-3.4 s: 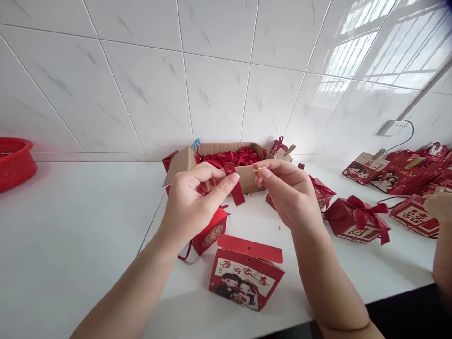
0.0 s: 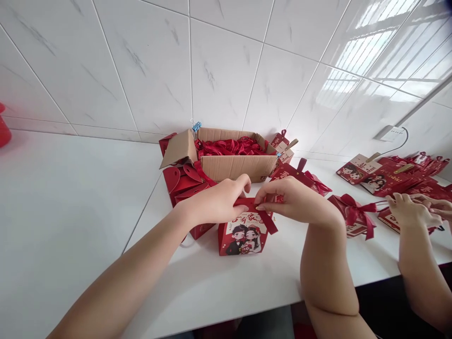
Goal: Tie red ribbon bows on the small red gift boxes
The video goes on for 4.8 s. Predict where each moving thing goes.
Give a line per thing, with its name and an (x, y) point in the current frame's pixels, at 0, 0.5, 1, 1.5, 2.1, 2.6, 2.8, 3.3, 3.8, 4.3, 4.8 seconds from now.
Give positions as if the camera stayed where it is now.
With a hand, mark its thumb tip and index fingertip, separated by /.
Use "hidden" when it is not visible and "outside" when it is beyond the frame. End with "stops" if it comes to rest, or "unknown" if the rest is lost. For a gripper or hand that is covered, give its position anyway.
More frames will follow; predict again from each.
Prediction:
red gift box with cartoon wedding couple: (243, 233) (241, 234) (240, 235) (243, 231) (245, 222) (247, 223) (246, 223) (247, 225) (247, 225) (244, 228) (243, 232)
dark red handle strap: (267, 219) (267, 223) (265, 222) (274, 224) (285, 218) (275, 220) (275, 218) (258, 204) (257, 193) (256, 206) (259, 219)
small gold fastener pin: hidden hidden hidden (263, 210) (277, 212) hidden hidden hidden hidden hidden hidden
left hand: (246, 208)/(246, 197) (246, 211)/(243, 213) (242, 218)/(239, 218) (239, 211)/(242, 208) (237, 203)/(238, 204) (237, 204)/(238, 204) (236, 204)/(237, 204) (237, 202)/(235, 204) (231, 205)/(230, 203) (249, 201)/(241, 194) (254, 212)/(247, 205)
right hand: (262, 207)/(257, 210) (264, 210)/(259, 215) (260, 209)/(256, 214) (266, 212)/(265, 212) (283, 212)/(282, 212) (284, 213)/(281, 210) (276, 206)/(274, 203) (256, 196)/(250, 198) (254, 192)/(248, 190) (251, 197)/(251, 199) (251, 207)/(256, 209)

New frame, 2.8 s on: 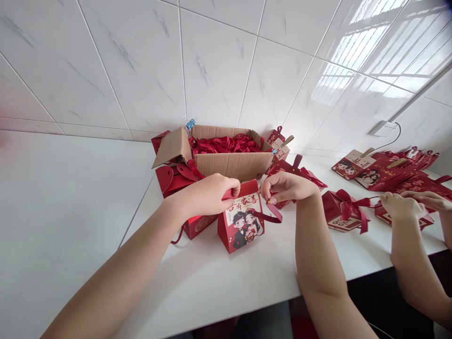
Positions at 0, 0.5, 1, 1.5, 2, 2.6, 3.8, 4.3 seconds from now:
red gift box with cartoon wedding couple: (242, 221) (242, 224) (242, 224) (239, 227) (239, 231) (236, 222) (242, 220) (252, 211)
dark red handle strap: (270, 216) (253, 202) (252, 191) (251, 204) (254, 217) (250, 199) (267, 201) (273, 183)
left hand: (230, 202)/(231, 203) (232, 201)/(229, 203) (226, 204)/(225, 202) (244, 199)/(236, 193) (249, 210)/(242, 204) (246, 197)/(235, 193) (254, 201)/(243, 197) (257, 201)/(248, 203)
right hand: (271, 204)/(269, 201) (251, 194)/(244, 196) (249, 190)/(243, 188) (246, 196)/(246, 197) (246, 206)/(251, 207) (250, 209)/(250, 193) (284, 207)/(300, 213) (283, 167)/(284, 164)

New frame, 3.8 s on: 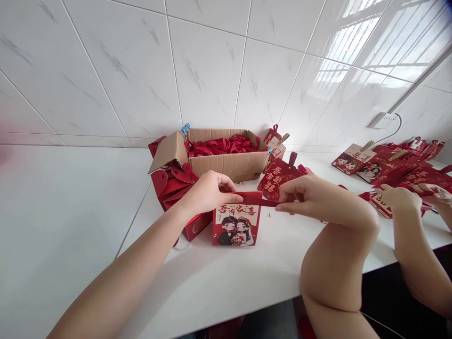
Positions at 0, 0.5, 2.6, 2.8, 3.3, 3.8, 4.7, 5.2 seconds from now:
red gift box with cartoon wedding couple: (237, 221) (245, 212) (262, 185) (259, 182) (240, 190) (234, 191) (229, 184) (226, 187)
dark red handle strap: (260, 201) (264, 183) (261, 205) (259, 200) (254, 189) (247, 184) (242, 184) (238, 187)
right hand: (277, 206)/(293, 211) (272, 167)/(275, 163) (258, 197)/(253, 196) (252, 196)/(245, 181) (244, 187)/(238, 179) (242, 178)/(232, 174) (237, 183)/(229, 176) (235, 188)/(226, 176)

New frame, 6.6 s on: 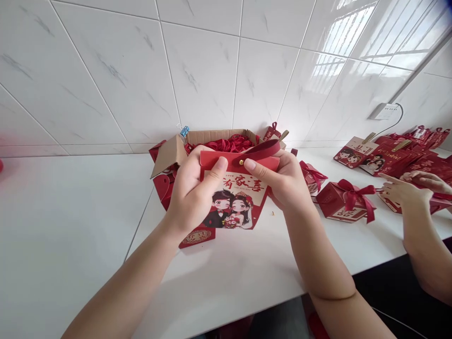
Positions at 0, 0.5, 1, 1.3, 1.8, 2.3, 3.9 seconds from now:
red gift box with cartoon wedding couple: (235, 193) (233, 210) (233, 202) (235, 205) (244, 196) (275, 183) (288, 180)
dark red handle strap: (261, 151) (258, 157) (247, 147) (248, 148) (260, 142) (285, 154) (307, 149)
small gold fastener pin: (242, 162) (245, 171) hidden hidden hidden hidden hidden
left hand: (229, 159)/(224, 169) (238, 166)/(232, 174) (230, 160)/(226, 167) (231, 161)/(225, 173) (231, 160)/(225, 160) (199, 148)/(178, 130) (141, 194)/(144, 189)
right hand: (244, 164)/(241, 160) (245, 167)/(242, 168) (237, 166)/(244, 166) (237, 166)/(240, 165) (247, 161)/(248, 157) (278, 162)/(280, 159) (276, 182)/(277, 184)

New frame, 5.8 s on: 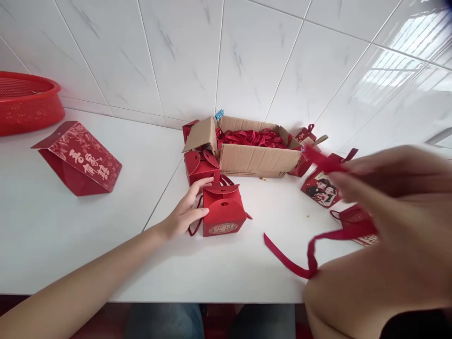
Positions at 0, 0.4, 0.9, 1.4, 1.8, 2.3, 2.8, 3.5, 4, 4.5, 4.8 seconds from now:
small red gift box with rope handles: (222, 209) (226, 215) (233, 216) (236, 218) stops
long red satin ribbon: hidden (282, 230) (265, 238) (266, 239) (266, 239) (266, 240) (262, 242) (258, 261) (258, 264) stops
left hand: (210, 206)/(216, 182) (220, 226)/(215, 194) (224, 238)/(223, 187) (226, 240)/(226, 191) (226, 240)/(225, 191) (226, 241)/(225, 191) stops

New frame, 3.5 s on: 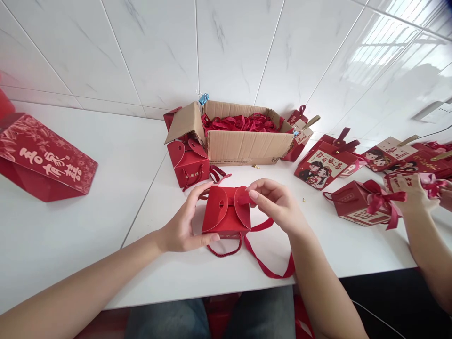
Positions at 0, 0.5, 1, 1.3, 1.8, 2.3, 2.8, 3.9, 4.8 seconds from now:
small red gift box with rope handles: (227, 211) (226, 211) (226, 212) (226, 212) (226, 213) (226, 214) (228, 213) (229, 214) (222, 224)
long red satin ribbon: (253, 252) (253, 256) (253, 259) (253, 258) (257, 265) (258, 266) (259, 266) (278, 190) (258, 249)
left hand: (217, 237)/(213, 183) (217, 238)/(214, 184) (218, 238)/(215, 184) (218, 238)/(215, 184) (216, 237)/(214, 185) (216, 238)/(214, 185) (218, 240)/(216, 185) (216, 239)/(215, 186) (206, 191)/(200, 191)
right hand: (249, 195)/(249, 195) (240, 202)/(241, 202) (242, 207)/(238, 206) (243, 210)/(235, 207) (238, 204)/(232, 203) (229, 217)/(224, 198) (237, 213)/(229, 204) (359, 165)/(356, 169) (226, 192)/(219, 194)

